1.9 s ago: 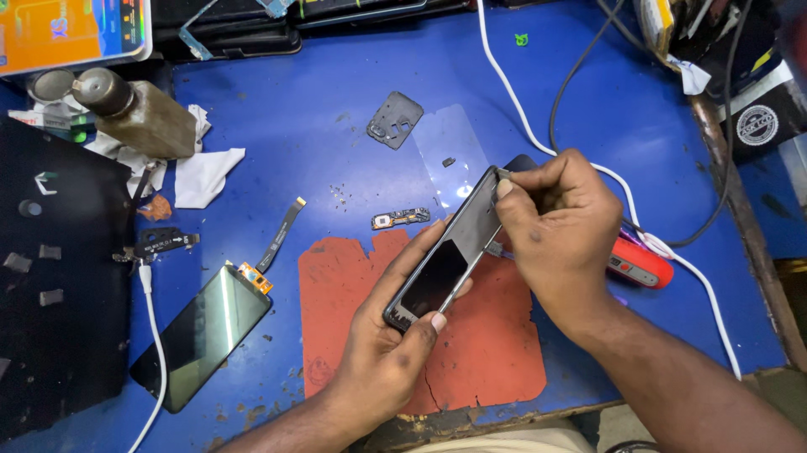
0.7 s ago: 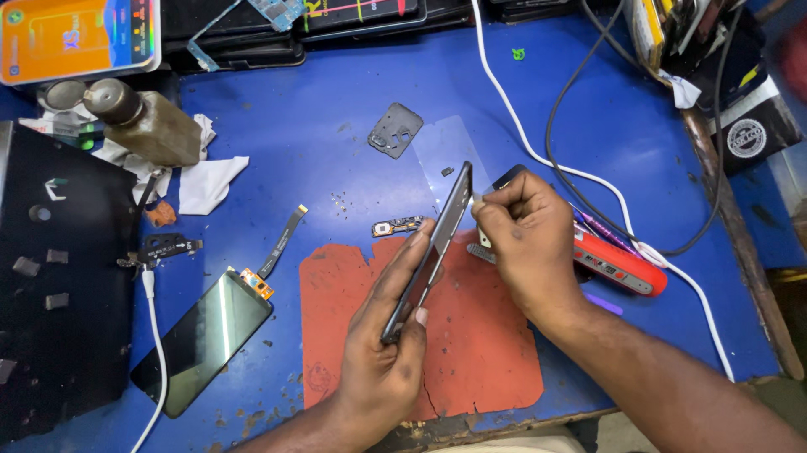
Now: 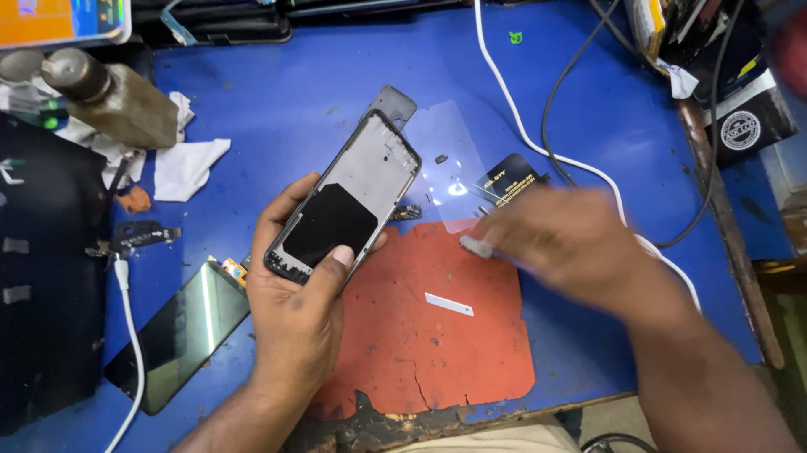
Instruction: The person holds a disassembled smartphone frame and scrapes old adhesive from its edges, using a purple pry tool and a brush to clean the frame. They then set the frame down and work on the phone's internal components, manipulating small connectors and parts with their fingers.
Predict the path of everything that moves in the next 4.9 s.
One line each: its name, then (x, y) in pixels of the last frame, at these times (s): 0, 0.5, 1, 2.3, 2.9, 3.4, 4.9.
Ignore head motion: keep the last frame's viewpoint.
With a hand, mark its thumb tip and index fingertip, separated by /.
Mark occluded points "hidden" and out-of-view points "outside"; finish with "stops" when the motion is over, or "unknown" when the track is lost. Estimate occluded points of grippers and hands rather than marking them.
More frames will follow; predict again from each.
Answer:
disassembled smartphone frame: (344, 199) (350, 203) (424, 242) (351, 194) (400, 209) (414, 223) (410, 313)
purple toothbrush: hidden hidden (411, 275) (509, 213) (425, 247) (401, 257) (430, 241)
left hand: (347, 249)/(313, 180) (347, 246)/(323, 198) (407, 276)/(408, 226) (335, 244)/(319, 183) (386, 264)/(377, 196) (400, 282)/(397, 206) (404, 283)/(408, 233)
right hand: (493, 240)/(485, 233) (509, 275)/(504, 251) (429, 282)/(431, 268) (489, 208)/(501, 208) (451, 253)/(465, 248) (420, 262)/(427, 256) (462, 240)/(463, 225)

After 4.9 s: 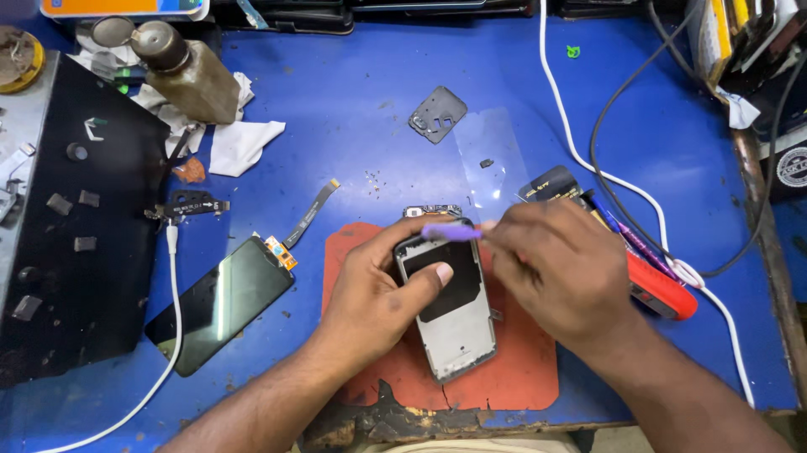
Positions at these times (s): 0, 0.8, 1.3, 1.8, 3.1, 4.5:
disassembled smartphone frame: (446, 302) (411, 293) (431, 311) (370, 271) (366, 275) (454, 268)
purple toothbrush: (477, 234) (506, 228) (443, 249) (401, 347) (425, 351) hidden
left hand: (445, 273)/(453, 226) (409, 247)/(432, 201) (364, 216)/(465, 210) (291, 184)/(384, 162) (276, 187)/(374, 161) (412, 242)/(406, 193)
right hand: (506, 237)/(511, 222) (516, 233)/(527, 221) (464, 266)/(464, 252) (431, 350)/(413, 334) (461, 352)/(448, 338) (489, 314)/(464, 269)

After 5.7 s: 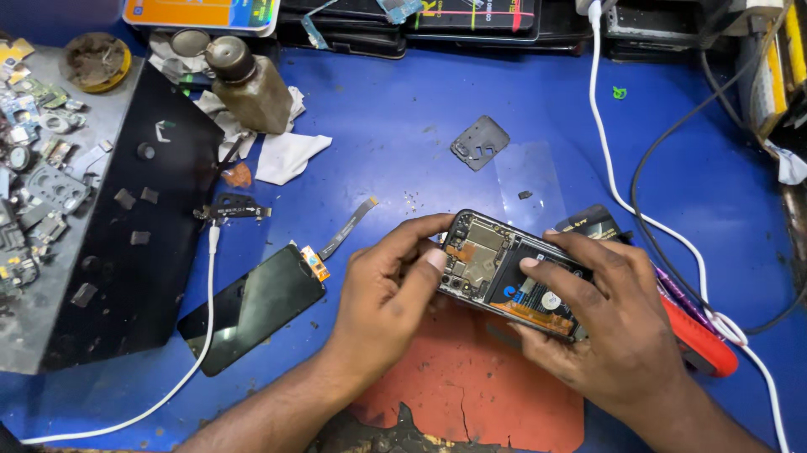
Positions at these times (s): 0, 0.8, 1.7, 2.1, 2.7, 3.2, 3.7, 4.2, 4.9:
disassembled smartphone frame: (517, 277) (529, 290) (472, 307) (470, 310) (476, 309) (467, 280) (496, 251) (547, 216) (533, 227)
left hand: (439, 255)/(454, 224) (461, 294)/(464, 224) (457, 281)/(448, 238) (456, 277)/(450, 235) (457, 273)/(451, 233) (431, 241)/(433, 212) (476, 281)/(464, 208) (457, 284)/(475, 258) (465, 291)/(480, 266)
right hand: (528, 326)/(532, 259) (601, 317)/(519, 267) (531, 325)/(465, 285) (531, 329)/(464, 286) (532, 332)/(466, 290) (504, 333)/(475, 304) (523, 308)/(502, 271) (557, 282)/(544, 238) (547, 292)/(532, 242)

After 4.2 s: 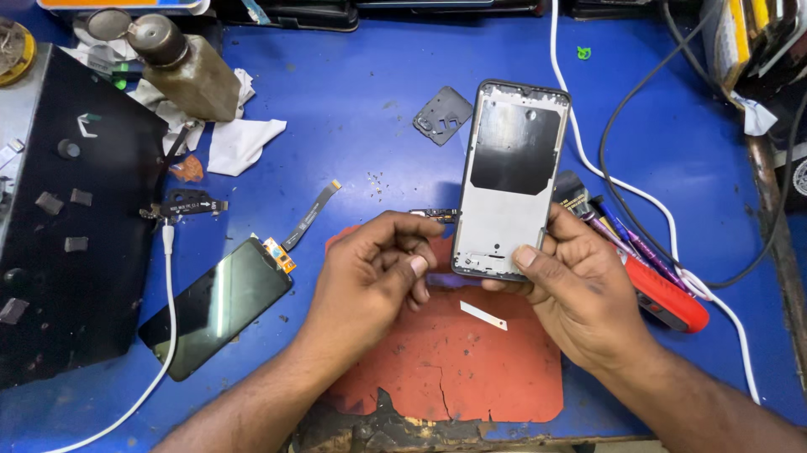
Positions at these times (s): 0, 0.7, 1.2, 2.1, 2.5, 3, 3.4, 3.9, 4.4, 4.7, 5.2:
disassembled smartphone frame: (509, 181) (495, 193) (477, 205) (485, 200) (484, 200) (474, 209) (467, 218) (472, 215) (449, 237) (422, 264) (420, 270)
left hand: (422, 260)/(438, 231) (429, 266)/(444, 238) (432, 253)/(433, 256) (426, 274)/(443, 220) (425, 274)/(440, 218) (429, 274)/(439, 218) (423, 269)/(424, 231) (427, 276)/(432, 220) (405, 252)/(410, 225) (372, 223)/(376, 218) (348, 204)/(359, 216)
right hand: (523, 249)/(508, 205) (513, 259)/(496, 210) (496, 285)/(480, 232) (505, 272)/(493, 213) (502, 284)/(495, 213) (479, 320)/(481, 229) (466, 329)/(470, 239) (470, 327)/(476, 236) (464, 338)/(462, 257) (455, 359)/(451, 279) (468, 352)/(449, 278)

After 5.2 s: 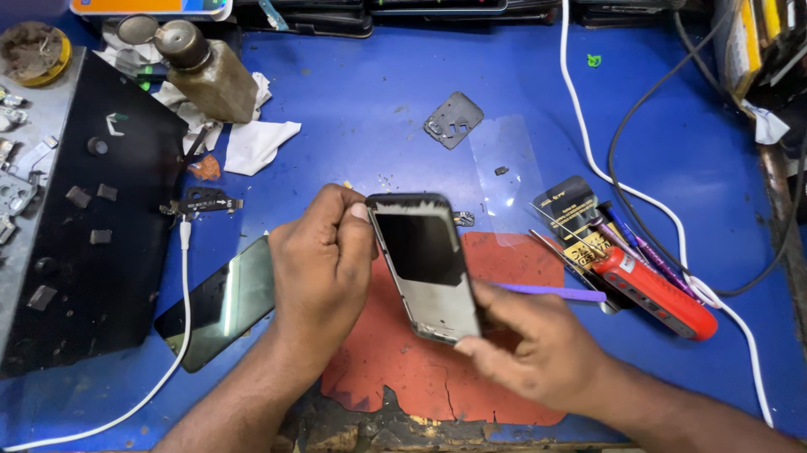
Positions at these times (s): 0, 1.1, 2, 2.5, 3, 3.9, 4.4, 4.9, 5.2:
disassembled smartphone frame: (425, 268) (404, 235) (397, 227) (406, 245) (329, 209) (350, 232) (344, 222) (328, 218) (347, 224)
purple toothbrush: (530, 289) (530, 289) (530, 289) (512, 289) (496, 288) (488, 280) (449, 324) (448, 300) (484, 275)
left hand: (357, 202)/(368, 214) (408, 235)/(419, 224) (400, 227)/(406, 210) (428, 262)/(433, 226) (367, 222)/(369, 185) (383, 248)/(393, 196) (376, 232)/(376, 182) (364, 227)/(355, 171) (375, 234)/(375, 180)
right hand: (470, 350)/(453, 277) (564, 233)/(543, 236) (539, 246)/(523, 238) (515, 262)/(502, 260) (507, 294)/(506, 274) (504, 282)/(516, 275) (473, 324)/(478, 313) (465, 305)/(474, 300) (494, 279)/(510, 277)

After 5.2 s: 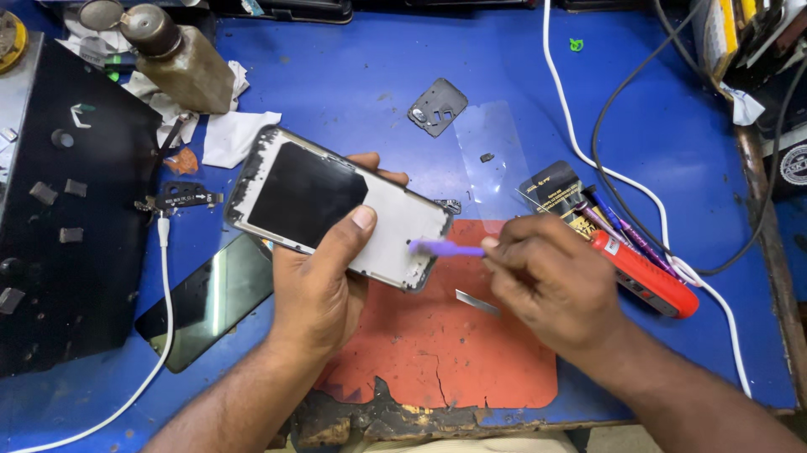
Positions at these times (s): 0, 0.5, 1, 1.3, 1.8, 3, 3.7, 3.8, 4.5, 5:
disassembled smartphone frame: (338, 208) (413, 253) (326, 207) (334, 209) (372, 235) (401, 257) (328, 224) (354, 241) (525, 267) (525, 293)
purple toothbrush: (479, 252) (479, 236) (462, 266) (436, 287) (428, 301) (463, 236) (479, 259) (473, 268) hidden hidden
left hand: (367, 216)/(364, 162) (437, 265)/(450, 223) (362, 215)/(357, 162) (351, 215)/(354, 154) (401, 250)/(395, 179) (437, 273)/(439, 214) (362, 251)/(352, 170) (382, 268)/(379, 185) (329, 266)/(346, 265) (272, 332)/(254, 291)
right hand: (487, 260)/(503, 257) (489, 245)/(502, 242) (475, 277)/(485, 273) (448, 298)/(461, 291) (444, 316)/(452, 308) (472, 251)/(486, 245) (487, 272)/(497, 244) (469, 286)/(490, 243) (514, 304)/(505, 256) (526, 303)/(512, 271)

